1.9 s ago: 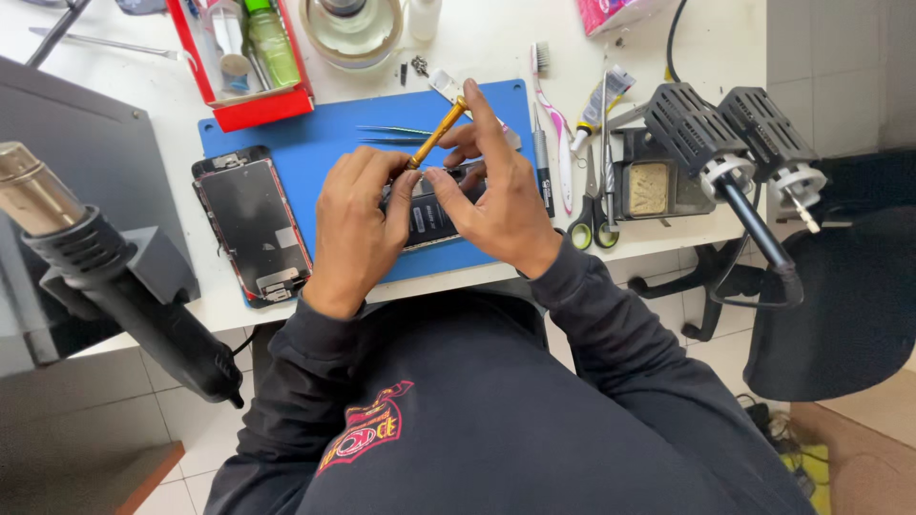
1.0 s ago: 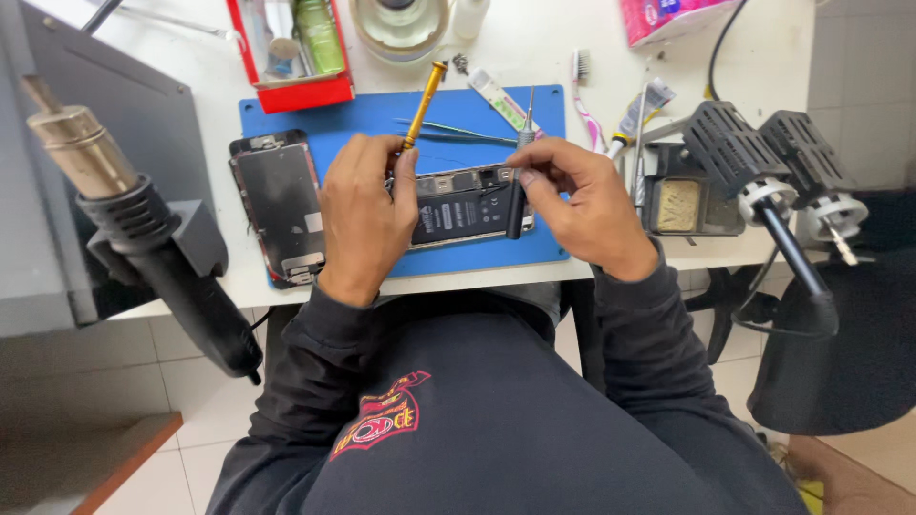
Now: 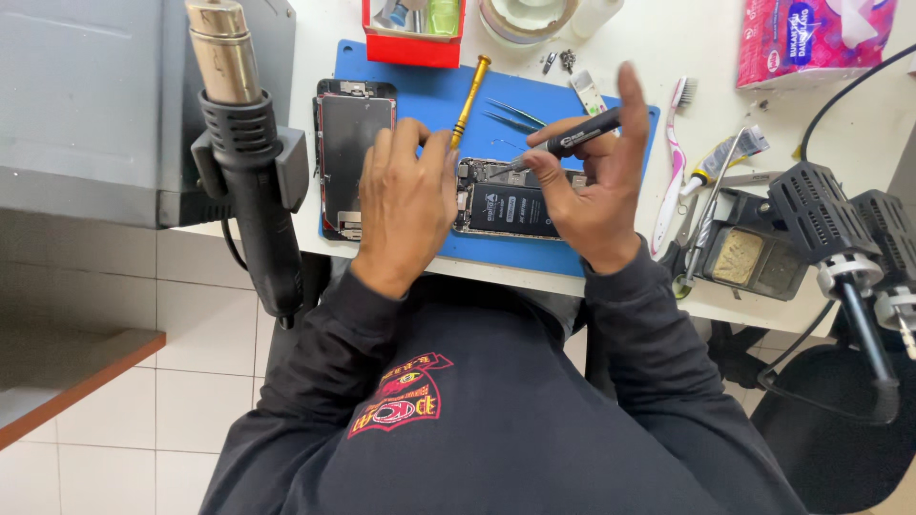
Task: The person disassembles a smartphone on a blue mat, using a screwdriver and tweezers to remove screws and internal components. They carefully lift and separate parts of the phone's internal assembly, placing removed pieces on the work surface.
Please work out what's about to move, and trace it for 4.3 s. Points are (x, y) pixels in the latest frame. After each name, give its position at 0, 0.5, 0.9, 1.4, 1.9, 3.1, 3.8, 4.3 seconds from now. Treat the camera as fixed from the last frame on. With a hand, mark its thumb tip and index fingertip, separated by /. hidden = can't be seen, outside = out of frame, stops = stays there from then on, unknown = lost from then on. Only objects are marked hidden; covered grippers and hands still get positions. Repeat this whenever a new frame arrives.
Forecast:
black and grey screwdriver: (561, 145) (519, 157) (511, 162) (490, 181) (472, 191) (469, 180) (473, 175) (478, 170)
left hand: (452, 155)/(445, 152) (446, 189)/(461, 164) (446, 189)/(460, 164) (444, 187)/(457, 160) (443, 172)/(451, 162) (449, 163)/(453, 148) stops
right hand: (526, 149)/(626, 73) (496, 171)/(551, 102) (489, 174)/(532, 110) (465, 186)/(480, 147) (465, 188)/(451, 168) (481, 181)/(456, 140) (481, 182)/(469, 132) (476, 178)/(467, 125)

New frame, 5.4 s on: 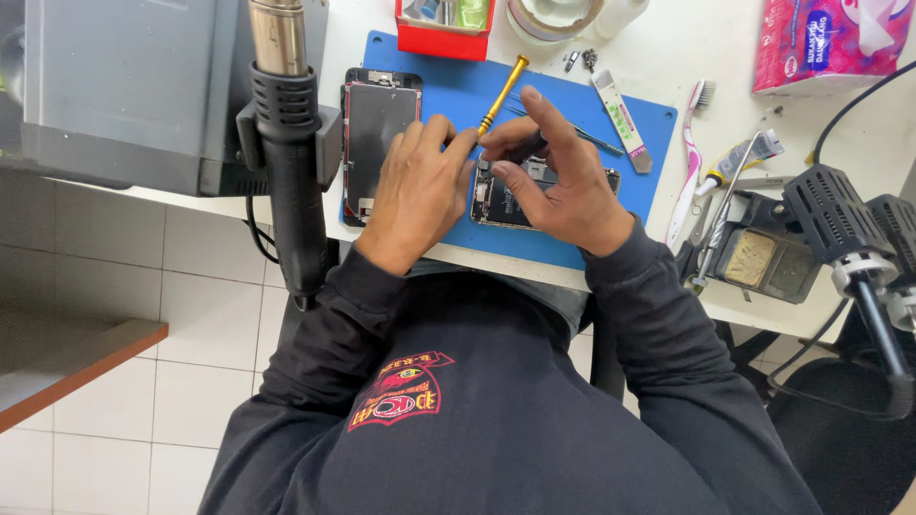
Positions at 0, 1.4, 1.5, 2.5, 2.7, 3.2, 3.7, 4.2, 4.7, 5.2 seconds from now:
black and grey screwdriver: (518, 152) (533, 142) (534, 140) (558, 105) (584, 104) (661, 113) (632, 140) (627, 147) stops
left hand: (471, 158)/(471, 143) (470, 163)/(475, 138) (468, 166)/(473, 142) (480, 155)/(470, 160) (477, 147)/(474, 147) (483, 142)/(481, 133) (530, 163)/(518, 167) (536, 171)/(530, 172) (529, 175)/(527, 171) (560, 172)/(557, 175)
right hand: (496, 165)/(526, 97) (523, 145)/(558, 78) (524, 145)/(561, 76) (551, 99)/(625, 31) (576, 98)/(657, 32) (632, 115)/(667, 77) (621, 147)/(641, 119) (585, 186)/(593, 169) (579, 199)/(586, 203) (581, 198)/(588, 203)

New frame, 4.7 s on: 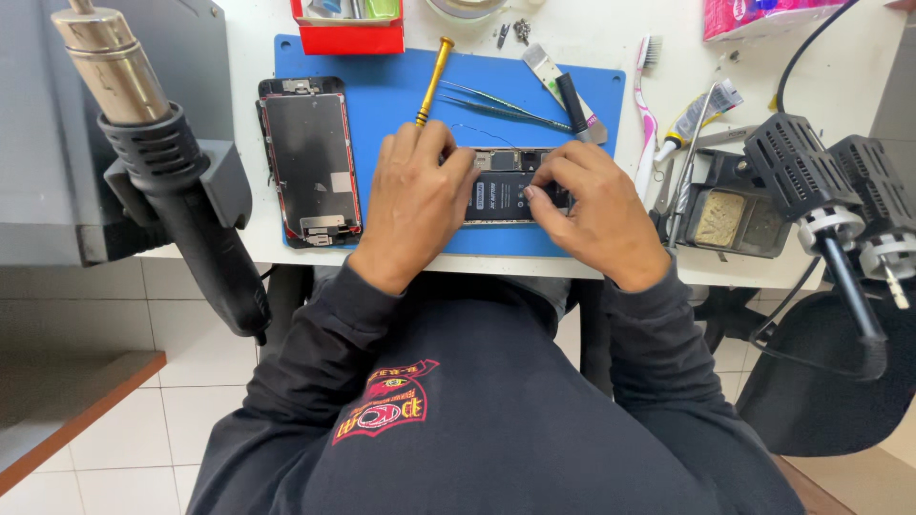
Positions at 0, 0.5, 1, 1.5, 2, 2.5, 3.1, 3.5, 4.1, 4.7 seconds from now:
opened smartphone body with battery: (498, 187) (507, 185) (507, 185) (506, 176) (501, 170) (497, 171) (498, 173) (487, 174) stops
left hand: (473, 167)/(468, 162) (507, 157)/(503, 162) (510, 159)/(507, 164) (509, 155)/(501, 163) (505, 149)/(500, 160) (500, 134)/(518, 129) (503, 145)/(520, 135) (402, 164)/(411, 146) (412, 179)/(417, 174) (420, 194)/(424, 191)
right hand: (528, 185)/(537, 187) (529, 184)/(538, 188) (536, 180)/(538, 186) (540, 174)/(539, 184) (521, 183)/(524, 157) (520, 182)/(516, 151) (518, 182)/(520, 154) (511, 180)/(512, 157) (459, 191)/(456, 187) (456, 199)/(457, 186)

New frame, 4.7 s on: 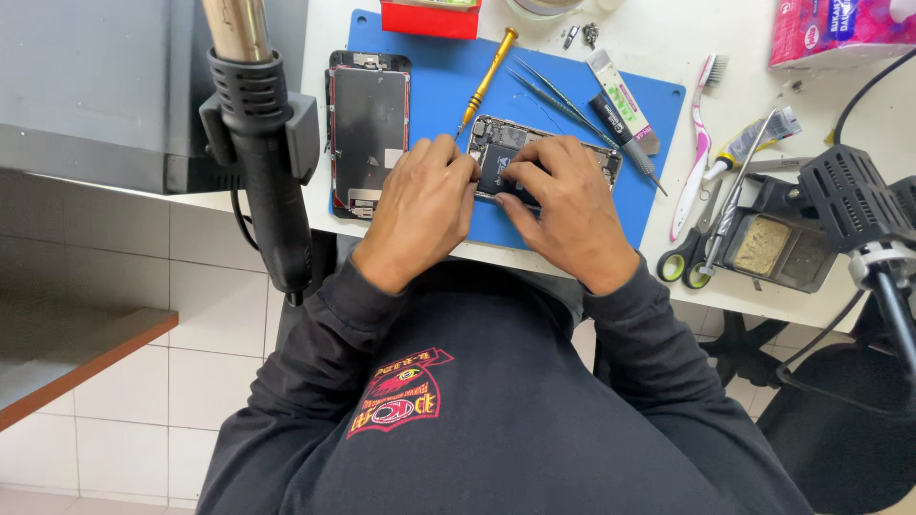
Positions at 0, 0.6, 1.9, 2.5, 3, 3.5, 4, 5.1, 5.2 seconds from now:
left hand: (468, 183)/(472, 180) (476, 175)/(470, 178) (447, 174)/(471, 173) (446, 172)/(472, 165) (450, 176)/(466, 175) (465, 168)/(470, 153) (470, 142)/(464, 142) (461, 144)/(464, 141) (461, 145)/(465, 142)
right hand: (502, 191)/(506, 179) (499, 193)/(504, 177) (495, 194)/(491, 181) (492, 193)/(486, 175) (492, 193)/(478, 179) stops

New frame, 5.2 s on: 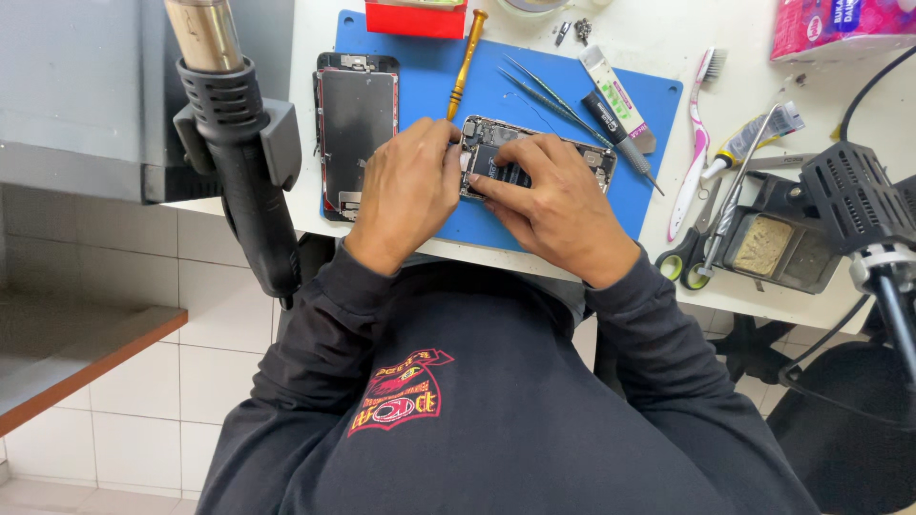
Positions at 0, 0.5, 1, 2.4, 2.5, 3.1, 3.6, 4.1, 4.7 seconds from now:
left hand: (455, 146)/(459, 142) (458, 146)/(457, 141) (500, 149)/(496, 140) (501, 167)/(498, 145) (500, 167)/(497, 143) (502, 170)/(496, 138) (501, 168)/(495, 119) (504, 171)/(472, 86) (500, 180)/(467, 88)
right hand: (487, 196)/(474, 182) (490, 197)/(476, 179) (595, 155)/(592, 151) (552, 156)/(555, 144) (553, 157)/(556, 151) (537, 154)/(541, 144) (534, 157)/(539, 142) (529, 152)/(542, 140) (521, 157)/(544, 151)

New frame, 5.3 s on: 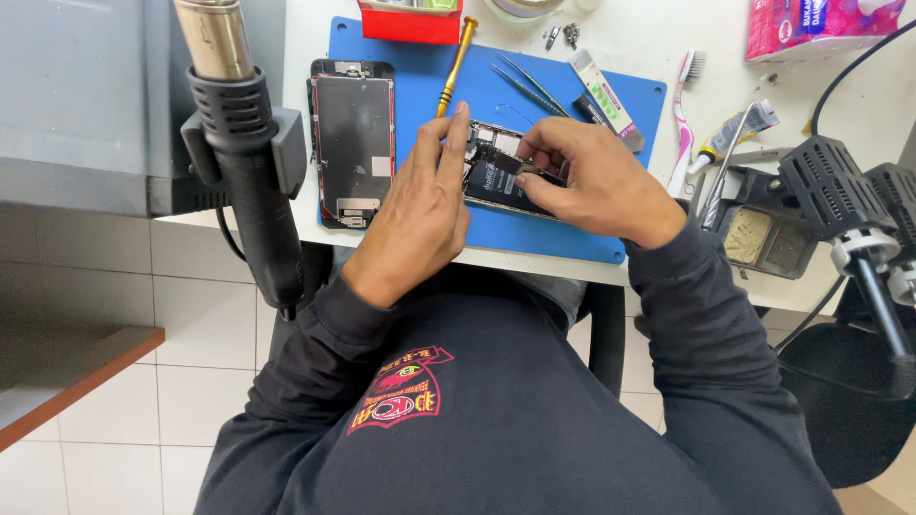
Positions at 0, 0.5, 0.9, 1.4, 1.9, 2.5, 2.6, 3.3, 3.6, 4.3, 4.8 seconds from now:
phone logic board: (502, 160) (501, 151) (500, 146) (499, 143) (502, 143) (502, 150) (503, 150) (499, 146) (499, 147) (500, 140) (505, 135)
left hand: (455, 197)/(467, 105) (445, 171)/(464, 126) (446, 168)/(460, 140) (474, 178)/(471, 140) (455, 179)/(459, 109) (474, 161)/(448, 166) (471, 160)/(453, 164) (469, 150)/(462, 147) (471, 149)/(462, 148) (469, 151)/(463, 155) (461, 156)/(459, 145)
right hand: (523, 177)/(522, 162) (526, 165)/(516, 155) (524, 162)/(514, 143) (526, 155)/(514, 130) (520, 158)/(513, 138) (517, 155)/(507, 144) (517, 155)/(507, 146) (513, 163)/(508, 150) (513, 166)/(503, 153) (518, 157)/(506, 143) (534, 147)/(521, 127)

